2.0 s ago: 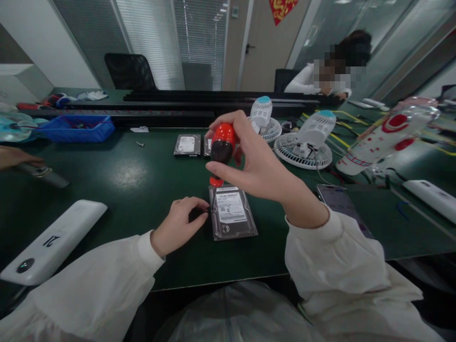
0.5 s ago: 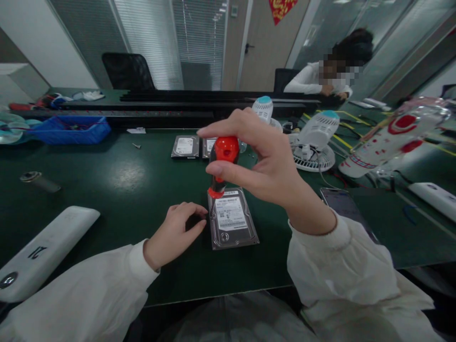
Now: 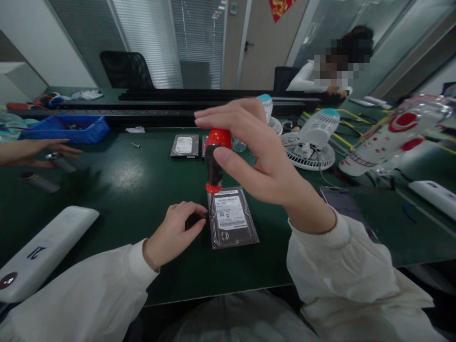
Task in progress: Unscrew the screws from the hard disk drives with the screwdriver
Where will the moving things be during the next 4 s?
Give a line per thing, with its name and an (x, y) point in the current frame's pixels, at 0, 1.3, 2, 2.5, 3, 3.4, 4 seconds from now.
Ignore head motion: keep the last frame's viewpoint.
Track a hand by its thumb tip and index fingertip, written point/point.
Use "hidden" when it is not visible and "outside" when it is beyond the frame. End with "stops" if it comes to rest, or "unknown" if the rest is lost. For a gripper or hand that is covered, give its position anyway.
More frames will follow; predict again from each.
right hand: (215, 154)/(192, 132) (221, 154)/(190, 136) (214, 169)/(193, 142) (231, 147)/(186, 124) (215, 155)/(192, 127) (219, 157)/(189, 124) (216, 171)/(193, 138)

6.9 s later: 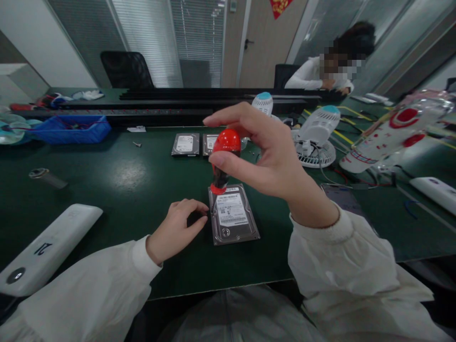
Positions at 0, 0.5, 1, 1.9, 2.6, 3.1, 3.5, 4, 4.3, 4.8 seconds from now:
right hand: (212, 152)/(202, 131) (208, 157)/(199, 129) (222, 154)/(189, 113) (209, 156)/(206, 132) (215, 152)/(209, 130) (212, 151)/(211, 133) (208, 154)/(213, 132) (212, 149)/(214, 139) (219, 157)/(204, 137) (215, 157)/(197, 127)

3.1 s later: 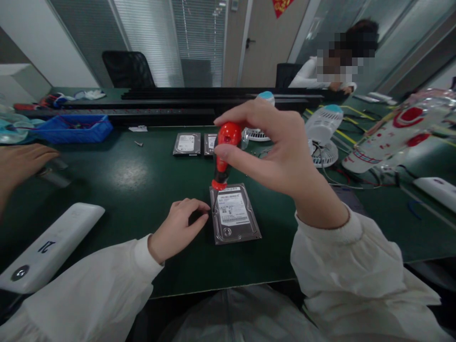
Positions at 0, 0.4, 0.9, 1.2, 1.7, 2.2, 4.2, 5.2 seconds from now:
red and black screwdriver: (224, 166) (229, 168) (230, 167) (223, 167) (221, 169) (226, 169) (364, 140) (275, 216)
left hand: (206, 213)/(210, 213) (206, 213)/(210, 212) (206, 213)/(210, 213) (207, 213)/(210, 212) (207, 213)/(210, 212) (206, 213)/(210, 212) (205, 214)/(213, 206) (209, 225)/(214, 204)
right hand: (214, 150)/(214, 132) (211, 153)/(215, 131) (215, 148)/(217, 138) (222, 156)/(207, 136) (218, 156)/(200, 126) (211, 156)/(206, 137) (316, 152)/(342, 110) (272, 224)/(271, 218)

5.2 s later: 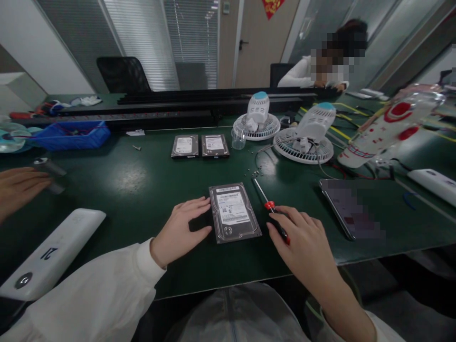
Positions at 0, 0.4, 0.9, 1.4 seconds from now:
red and black screwdriver: (274, 213) (270, 207) (266, 201) (266, 201)
left hand: (209, 225)/(214, 204) (208, 223)/(217, 208) (207, 224)/(221, 213) (206, 224)/(220, 214)
right hand: (272, 221)/(270, 215) (224, 216)/(227, 221) (210, 213)/(216, 214) (215, 208)/(217, 213)

